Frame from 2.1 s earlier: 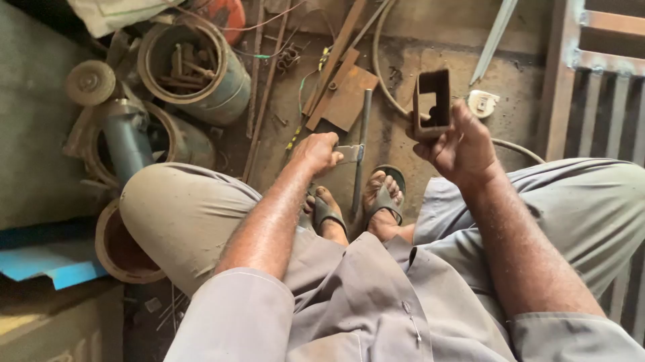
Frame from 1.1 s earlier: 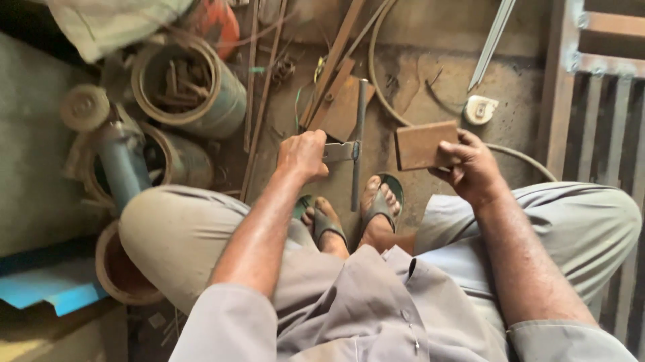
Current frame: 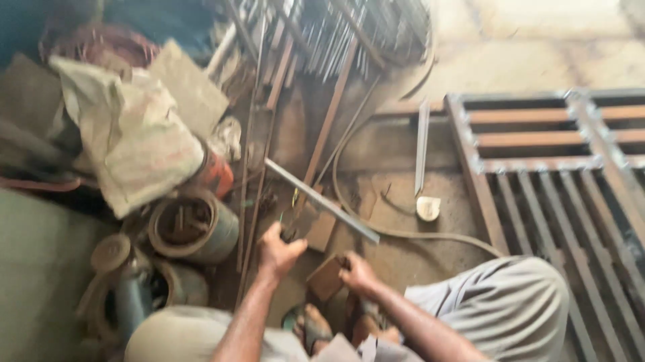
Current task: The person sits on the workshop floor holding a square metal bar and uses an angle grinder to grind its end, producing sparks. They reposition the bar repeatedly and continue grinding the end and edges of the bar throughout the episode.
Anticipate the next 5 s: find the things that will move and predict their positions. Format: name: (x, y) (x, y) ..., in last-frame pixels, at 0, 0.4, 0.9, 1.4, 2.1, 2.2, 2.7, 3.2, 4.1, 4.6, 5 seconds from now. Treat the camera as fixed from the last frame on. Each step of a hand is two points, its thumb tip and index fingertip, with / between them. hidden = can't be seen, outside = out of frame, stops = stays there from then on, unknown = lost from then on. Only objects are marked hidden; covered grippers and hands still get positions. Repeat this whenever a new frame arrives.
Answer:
steel rod with welded flat latch plate: (321, 200) (309, 197) (322, 208) (351, 269) (368, 253) (375, 252) (378, 281) (345, 307) (350, 277) (347, 263) (350, 268)
left hand: (304, 239)/(292, 231) (307, 237)/(293, 237) (323, 240)/(309, 238) (332, 250)/(318, 252) (331, 262)/(331, 252) (336, 271)/(335, 266) (345, 284)/(346, 281) (352, 288)/(351, 289) (341, 269)/(340, 269) (345, 265)/(346, 268) (348, 261)/(349, 263)
right hand: (332, 266)/(335, 245) (371, 243)/(359, 222) (404, 239)/(393, 219) (412, 230)/(397, 211) (376, 248)/(368, 243) (373, 260)/(378, 247) (369, 284)/(369, 269) (359, 312)/(354, 291) (348, 300)/(346, 285) (367, 326)/(383, 318) outside/(395, 357)

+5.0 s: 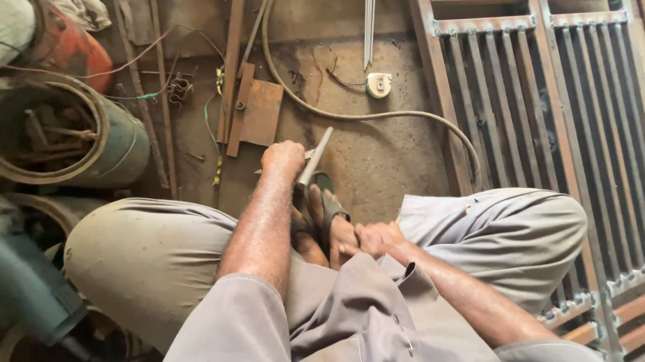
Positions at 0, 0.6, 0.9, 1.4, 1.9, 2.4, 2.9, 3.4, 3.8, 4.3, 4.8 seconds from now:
steel rod with welded flat latch plate: (314, 159) (301, 195) (296, 203) (306, 205) (312, 193) stops
long thick beige cable: (338, 117) (338, 117) (342, 116) (375, 55) (418, 110) (331, 85) (302, 84) (401, 22) (491, 21) (581, 43) (594, 76)
left hand: (297, 155)/(296, 157) (278, 181)/(279, 183) (268, 200)/(273, 192) (276, 193)/(274, 194) (331, 167)/(316, 173) (289, 38)/(298, 45) (244, 18)/(247, 27) outside outside (546, 113)/(545, 96) (499, 165)/(500, 151)
right hand: (337, 252)/(355, 235) (404, 133)/(397, 106) (393, 120)/(391, 116) (479, 105)/(474, 98) (482, 168)/(472, 153) (420, 149)/(415, 134) (378, 123)/(372, 111) (431, 118)/(427, 105) (500, 158)/(492, 141) (565, 203)/(566, 189) (596, 217)/(598, 213)

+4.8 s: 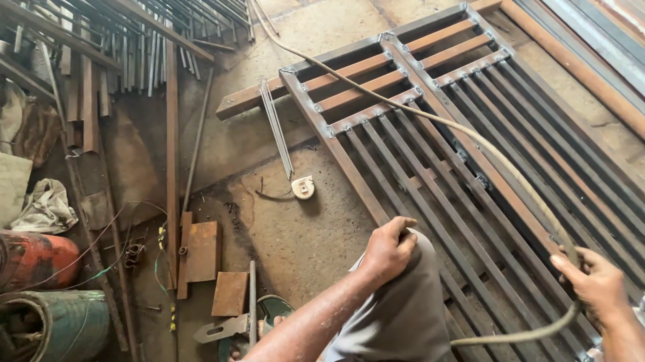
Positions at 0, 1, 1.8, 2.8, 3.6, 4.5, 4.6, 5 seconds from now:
steel rod with welded flat latch plate: (252, 320) (252, 320) (252, 320) (252, 320) (252, 312) (254, 305) (254, 309) outside
long thick beige cable: (464, 131) (478, 147) (448, 169) (415, 145) stops
left hand: (414, 235)/(413, 220) (416, 270)/(421, 257) (392, 289)/(398, 267) (258, 316)/(256, 304) outside/(249, 352) (260, 341)/(252, 340) (262, 344)/(255, 339) outside
right hand: (548, 249)/(554, 242) (604, 282)/(584, 270) (527, 355)/(516, 354) (485, 266)/(492, 250) (307, 298)/(291, 276) (370, 259)/(373, 240) (353, 270)/(349, 246) (297, 287)/(287, 267)

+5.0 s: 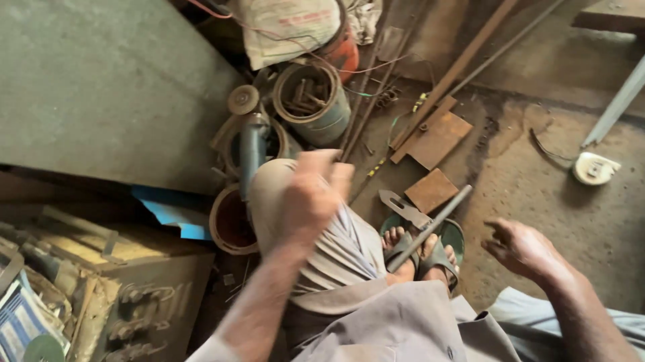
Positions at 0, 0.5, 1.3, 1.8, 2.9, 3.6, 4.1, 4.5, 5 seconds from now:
steel rod with welded flat latch plate: (430, 227) (430, 227) (430, 227) (430, 227) (430, 227) (436, 220) (468, 227) (466, 212) (465, 206)
blue angle grinder: (254, 144) (261, 143) (283, 126) (467, 207) (533, 228) (605, 273) (552, 259) (538, 256) (521, 251)
left hand: (340, 176)/(332, 163) (278, 168)/(251, 167) (286, 186)/(308, 172) (464, 258)/(442, 223) (489, 239)/(481, 242) (417, 212)/(418, 209) (438, 227)/(440, 221) (445, 220)/(439, 218) (447, 218)/(433, 216)
right hand: (482, 243)/(485, 219) (483, 241)/(486, 218) (411, 177)/(410, 137) (494, 208)/(469, 203) (558, 219)/(514, 210) (603, 264)/(591, 256) (531, 257)/(549, 250) (515, 257)/(544, 250) (496, 254)/(531, 256)

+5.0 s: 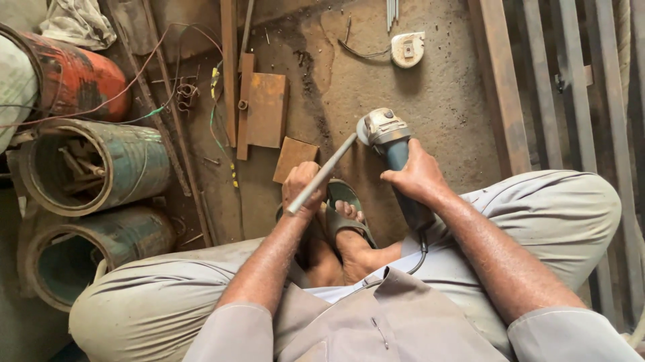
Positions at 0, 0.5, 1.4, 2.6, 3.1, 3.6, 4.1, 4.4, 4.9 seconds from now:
steel rod with welded flat latch plate: (324, 173) (323, 176) (322, 181) (314, 196) (318, 193) (322, 184) (320, 194) (321, 197) (321, 200)
blue angle grinder: (399, 159) (396, 160) (394, 161) (385, 180) (390, 172) (399, 153) (394, 165) stops
right hand: (384, 175)/(410, 154) (381, 177)/(405, 155) (383, 182)/(405, 156) (387, 209)/(398, 173) (388, 198)/(402, 167) (393, 178)/(409, 146) (390, 190)/(406, 159) (391, 187)/(404, 156) (390, 189)/(402, 156)

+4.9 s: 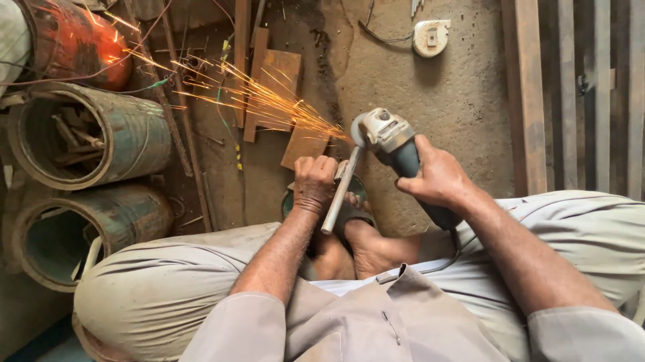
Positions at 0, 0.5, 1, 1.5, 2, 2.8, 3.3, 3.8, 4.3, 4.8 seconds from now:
steel rod with welded flat latch plate: (342, 188) (340, 187) (334, 184) (319, 163) (313, 168) (315, 160) (313, 158) (339, 167) (340, 177) (339, 180)
blue angle grinder: (402, 157) (403, 162) (402, 163) (400, 159) (390, 170) (393, 163) (390, 162) (418, 148) (403, 149) (401, 149)
left hand: (343, 165)/(331, 171) (342, 163)/(331, 170) (340, 159)/(329, 167) (339, 153)/(326, 160) (339, 152)/(326, 160) (335, 149)/(324, 157) (336, 147)/(325, 155) (340, 156)/(327, 165) stops
right hand: (401, 182)/(415, 149) (402, 187)/(414, 152) (401, 187)/(413, 152) (394, 186)/(411, 154) (387, 196)/(403, 161) (385, 186)/(405, 156) (382, 184)/(402, 154) (406, 171)/(430, 145) (396, 174)/(418, 149) (398, 173)/(418, 146)

